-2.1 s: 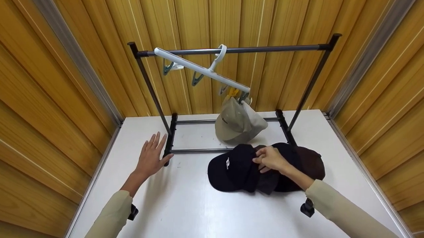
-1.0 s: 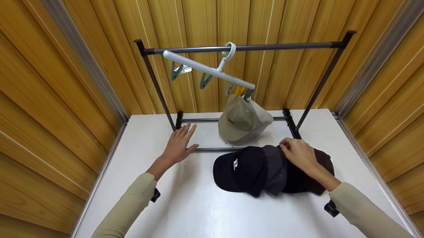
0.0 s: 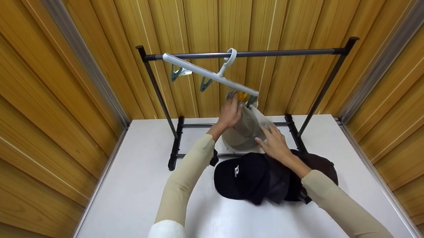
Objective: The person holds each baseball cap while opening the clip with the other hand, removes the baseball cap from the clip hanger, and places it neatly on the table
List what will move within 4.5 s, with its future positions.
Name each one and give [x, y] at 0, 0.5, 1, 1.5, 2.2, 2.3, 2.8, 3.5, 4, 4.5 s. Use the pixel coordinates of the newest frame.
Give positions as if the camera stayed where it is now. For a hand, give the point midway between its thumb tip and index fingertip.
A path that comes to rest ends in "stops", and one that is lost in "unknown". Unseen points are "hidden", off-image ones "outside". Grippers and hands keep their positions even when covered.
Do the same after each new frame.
khaki baseball cap: [240, 130] [239, 129] [235, 133] [232, 134] [231, 139] [230, 137] [232, 136] [231, 146] [232, 158] [228, 168]
left hand: [244, 100] [244, 95] [244, 98] [243, 98] [243, 98] [242, 99] [216, 121] [191, 148] [188, 156] [189, 157]
right hand: [262, 134] [253, 119] [245, 117] [241, 119] [240, 122] [242, 121] [245, 120] [243, 128] [243, 138] [237, 151]

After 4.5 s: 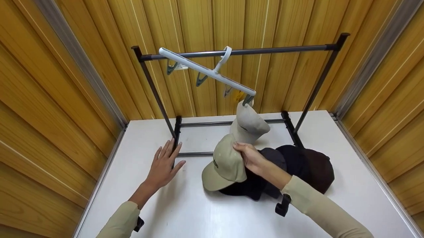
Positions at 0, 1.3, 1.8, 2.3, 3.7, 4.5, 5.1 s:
khaki baseball cap: [225, 165] [223, 176] stops
white baseball cap: [249, 124] [249, 124] [249, 124] [249, 124] [241, 117] [240, 118] [237, 119]
left hand: [186, 155] [189, 164] [192, 164] [207, 148] [251, 98] [252, 98] [255, 98]
right hand: [234, 147] [247, 171] [251, 168] [273, 143] [255, 112] [252, 118] [253, 121]

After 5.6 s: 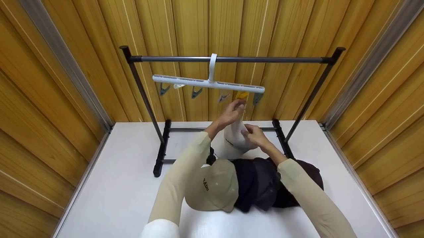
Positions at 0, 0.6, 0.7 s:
white baseball cap: [232, 140] [241, 140] [243, 141]
left hand: [248, 106] [206, 129] [196, 131]
right hand: [244, 131] [250, 127] [252, 126]

